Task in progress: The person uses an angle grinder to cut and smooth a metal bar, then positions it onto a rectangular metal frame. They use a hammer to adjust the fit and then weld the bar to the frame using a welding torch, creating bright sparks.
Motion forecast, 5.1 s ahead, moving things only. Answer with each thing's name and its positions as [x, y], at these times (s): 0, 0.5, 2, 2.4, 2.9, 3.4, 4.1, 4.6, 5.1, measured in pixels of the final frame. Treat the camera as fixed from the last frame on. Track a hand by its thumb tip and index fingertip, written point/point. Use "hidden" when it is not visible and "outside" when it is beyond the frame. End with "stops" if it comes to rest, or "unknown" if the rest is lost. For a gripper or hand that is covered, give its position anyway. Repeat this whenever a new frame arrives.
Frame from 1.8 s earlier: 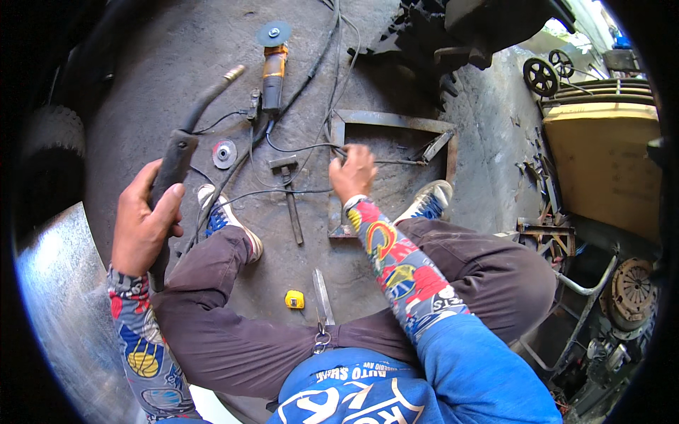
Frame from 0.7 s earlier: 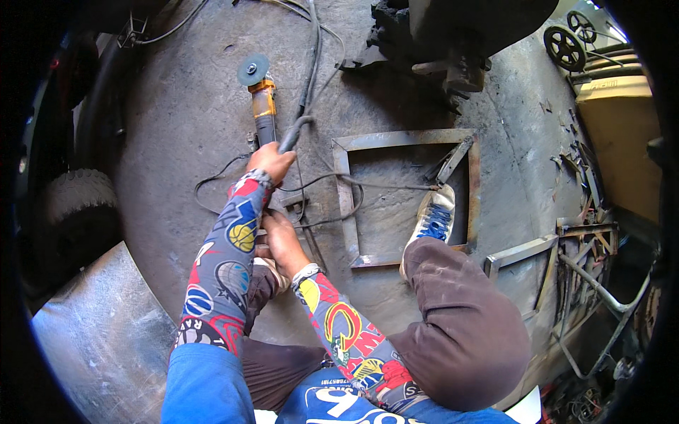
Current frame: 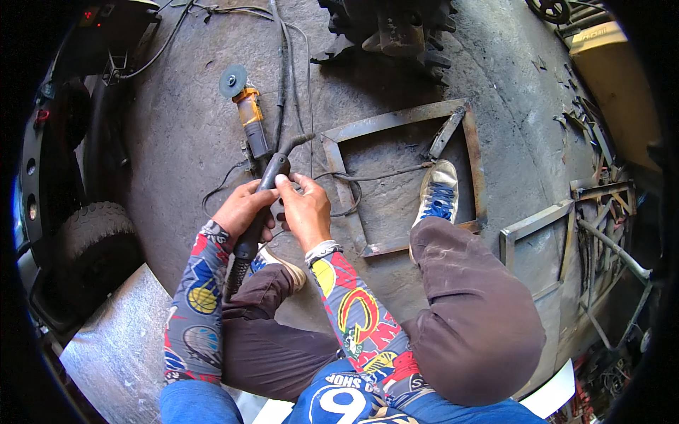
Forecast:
black welding torch: [267, 189] [286, 188] [282, 193] [286, 191] [289, 187] [423, 131] [429, 138] [413, 134] [291, 190]
left hand: [276, 193]/[278, 195] [293, 188]/[299, 196] [288, 185]/[293, 196] [292, 183]/[297, 194] [294, 185]/[297, 191] [430, 141]/[423, 145] [435, 153]/[423, 153] [420, 145]/[409, 147] [295, 187]/[298, 194]
right hand: [283, 179]/[291, 180] [284, 178]/[311, 169] [281, 179]/[307, 172] [287, 179]/[309, 174] [290, 178]/[317, 171] [438, 143]/[430, 137] [442, 149]/[430, 145] [432, 142]/[420, 139] [298, 177]/[311, 181]

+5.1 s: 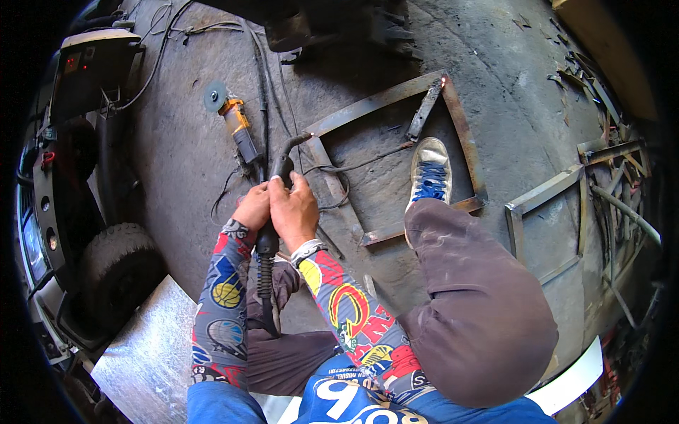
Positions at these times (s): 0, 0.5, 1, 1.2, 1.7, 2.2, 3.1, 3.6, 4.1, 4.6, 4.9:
black welding torch: [277, 189] [288, 188] [261, 186] [150, 252] [155, 298] [154, 305] [162, 354] [173, 357] [168, 342] [155, 337] [148, 326]
metal welding ground clamp: [425, 110] [425, 110] [425, 110] [425, 110] [435, 106] [428, 116] [52, 276] [393, 215] [384, 231] [380, 224] [380, 224]
left hand: [281, 186]/[287, 192] [292, 185]/[301, 189] [272, 181]/[274, 184] [154, 247]/[163, 254] [152, 296]/[170, 301] [150, 314]/[168, 313] [135, 334]/[142, 317] [151, 333]/[157, 313] [160, 325]/[164, 313] [166, 329]/[165, 317] [146, 320]/[149, 301]
right hand: [276, 177]/[295, 178] [286, 173]/[303, 173] [276, 165]/[279, 184] [335, 134]/[337, 134] [410, 108]/[418, 113] [424, 116]/[425, 118] [132, 218]/[85, 202] [411, 203]/[400, 197] [401, 210]/[398, 207] [339, 179]/[320, 160] [303, 157]/[318, 151]

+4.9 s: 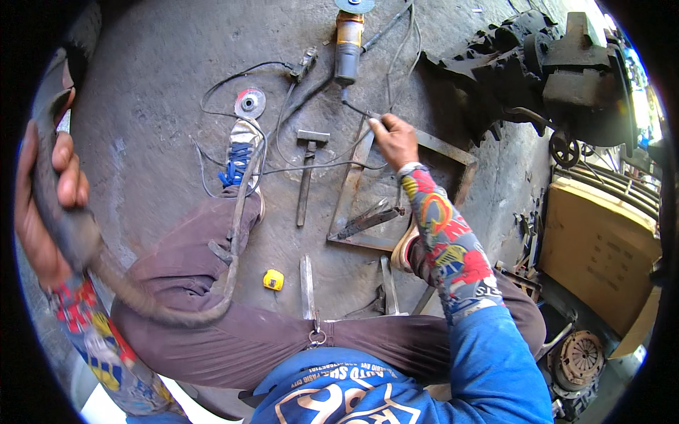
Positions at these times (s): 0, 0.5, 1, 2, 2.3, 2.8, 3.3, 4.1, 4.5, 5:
black welding torch: [51, 159] [134, 166] [165, 167] stops
yellow angle grinder: [348, 38] [363, 31] [367, 33] [473, 99] [473, 110] [467, 112] [464, 119] [461, 117] [452, 111] [476, 102]
thin extension cord: [408, 72] [408, 72] [408, 72] [408, 72] [408, 72] [408, 72] [372, 18] [433, 65] [373, 16] [326, 67]
left hand: [41, 144]/[67, 108] [123, 150]/[140, 148] [143, 184]/[143, 191] [384, 137]/[377, 138] [365, 93]/[350, 89] [369, 93]/[356, 90] [315, 54]/[309, 52] [426, 72]/[426, 76] [360, 19]/outside [420, 107]/[421, 106]
right hand: [371, 123]/[382, 130] [437, 121]/[440, 125] [390, 81]/[417, 64] [449, 175]/[460, 162] [448, 174]/[458, 165] [441, 172]/[450, 165] [447, 178]/[458, 172] [453, 168]/[459, 155] [440, 165]/[435, 138] [427, 160]/[420, 137]

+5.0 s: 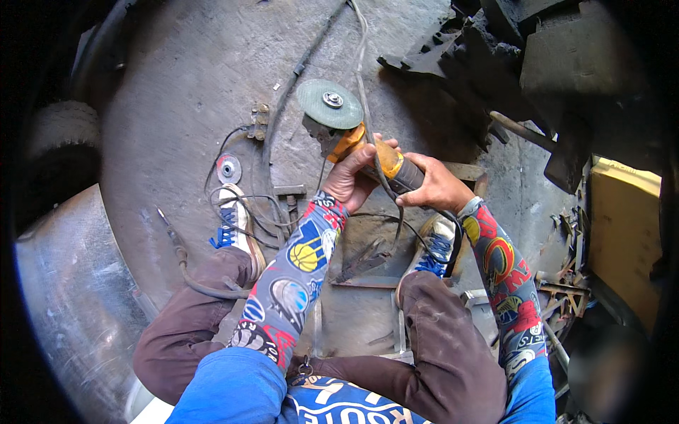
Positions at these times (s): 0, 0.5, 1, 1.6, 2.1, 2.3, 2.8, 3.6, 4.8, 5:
black welding torch: [175, 240] [175, 240] [175, 240] [175, 240] [175, 240] [175, 240] [175, 240] [150, 261] [304, 356] [310, 290]
yellow angle grinder: [373, 155] [162, 130] [51, 209] [161, 206] [177, 211] [183, 212] [173, 204] stops
left hand: [368, 145]/[381, 136] [196, 134]/[179, 98] [50, 196]/[43, 193] [159, 200]/[174, 188] [184, 205]/[194, 207] [197, 204]/[204, 208] [183, 198]/[199, 200] [153, 250]/[157, 251] [295, 234]/[299, 232] [313, 222]/[315, 229]
right hand: [398, 202]/[393, 169] [423, 151]/[424, 144] [377, 214]/[395, 212] [281, 210]/[306, 189] [203, 186]/[201, 161] [219, 226]/[215, 204] [232, 252]/[220, 226] [209, 287]/[196, 266] [273, 246]/[300, 224] [300, 222]/[322, 216]

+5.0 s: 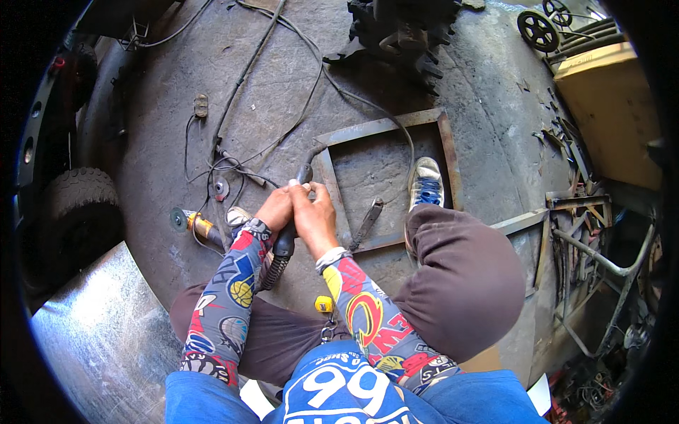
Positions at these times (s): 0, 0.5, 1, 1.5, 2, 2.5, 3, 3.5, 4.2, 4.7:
black welding torch: [295, 201] [357, 121] [366, 126] [363, 125] [371, 129] [368, 131] [360, 127] [364, 129] [365, 127] [355, 130]

